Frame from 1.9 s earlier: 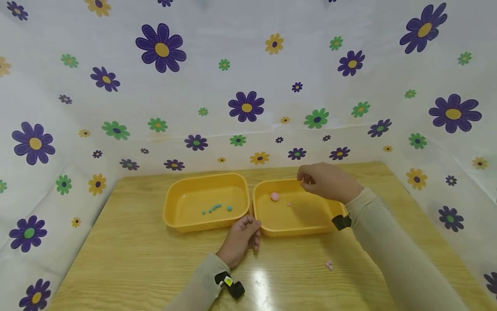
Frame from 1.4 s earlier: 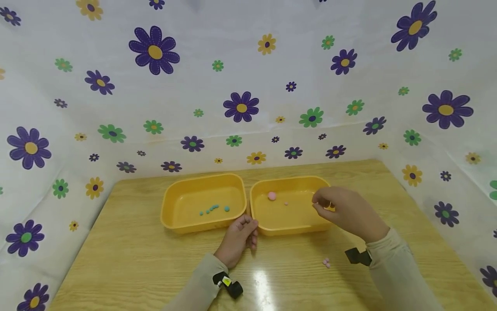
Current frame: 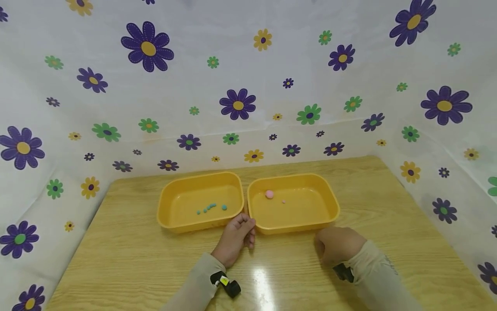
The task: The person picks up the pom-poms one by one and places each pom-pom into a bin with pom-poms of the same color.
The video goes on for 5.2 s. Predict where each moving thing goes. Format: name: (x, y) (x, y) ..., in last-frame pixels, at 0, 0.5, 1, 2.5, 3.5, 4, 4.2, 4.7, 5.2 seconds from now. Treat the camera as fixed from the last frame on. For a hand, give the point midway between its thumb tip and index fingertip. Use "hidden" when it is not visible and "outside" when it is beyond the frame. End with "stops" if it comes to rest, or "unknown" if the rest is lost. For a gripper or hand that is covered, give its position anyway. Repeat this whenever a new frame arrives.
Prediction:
small pink pom-pom: hidden hidden hidden (318, 203) (317, 205) (315, 205) (314, 206) (305, 205) (297, 182)
right hand: (326, 255) (323, 249) (319, 247) (316, 203) (317, 205) (314, 206) (314, 207) (305, 205) (299, 184)

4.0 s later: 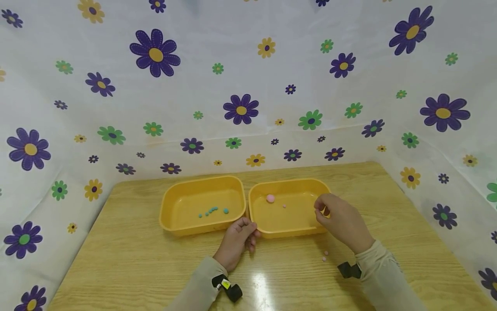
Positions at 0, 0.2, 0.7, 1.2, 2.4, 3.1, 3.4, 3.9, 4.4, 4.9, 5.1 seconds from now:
small pink pom-pom: (316, 209) (315, 209) (307, 208) (299, 185) hidden hidden hidden (292, 205) stops
right hand: (316, 210) (315, 210) (306, 208) (300, 188) (285, 202) (284, 199) (290, 198) (305, 204) (306, 208) (315, 224) (320, 232)

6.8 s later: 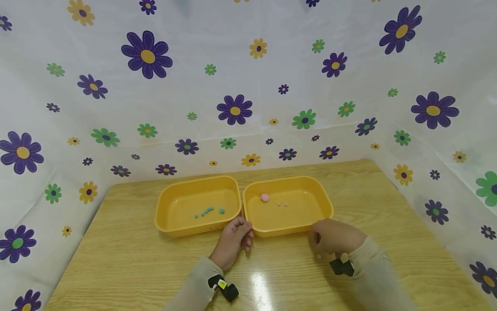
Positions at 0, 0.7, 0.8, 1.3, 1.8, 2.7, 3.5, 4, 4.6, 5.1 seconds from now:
small pink pom-pom: hidden (311, 208) (311, 208) (309, 208) (308, 208) (304, 201) hidden hidden hidden (281, 204)
right hand: (317, 247) (311, 209) (311, 208) (310, 209) (309, 209) (304, 202) (289, 189) (281, 202) (284, 196) (293, 193)

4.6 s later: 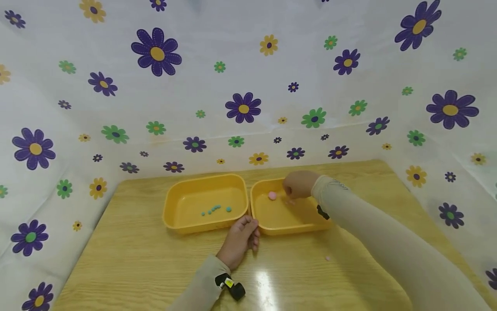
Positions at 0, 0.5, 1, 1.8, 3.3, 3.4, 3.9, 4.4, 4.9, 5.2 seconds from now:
small pink pom-pom: (328, 258) (328, 258) (328, 258) (328, 258) hidden hidden (315, 214) (319, 203) stops
right hand: (293, 194) (302, 192) (310, 208) (312, 223) (328, 255) (324, 254) (317, 217) (319, 204) stops

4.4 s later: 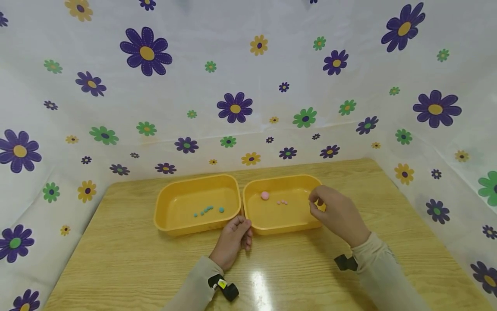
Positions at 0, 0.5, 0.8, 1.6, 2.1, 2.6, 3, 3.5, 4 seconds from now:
small pink pom-pom: (311, 201) (309, 203) (308, 203) (307, 203) (307, 203) (299, 185) hidden hidden hidden
right hand: (311, 202) (309, 203) (308, 204) (307, 205) (307, 203) (301, 188) (292, 190) (292, 195) (285, 201)

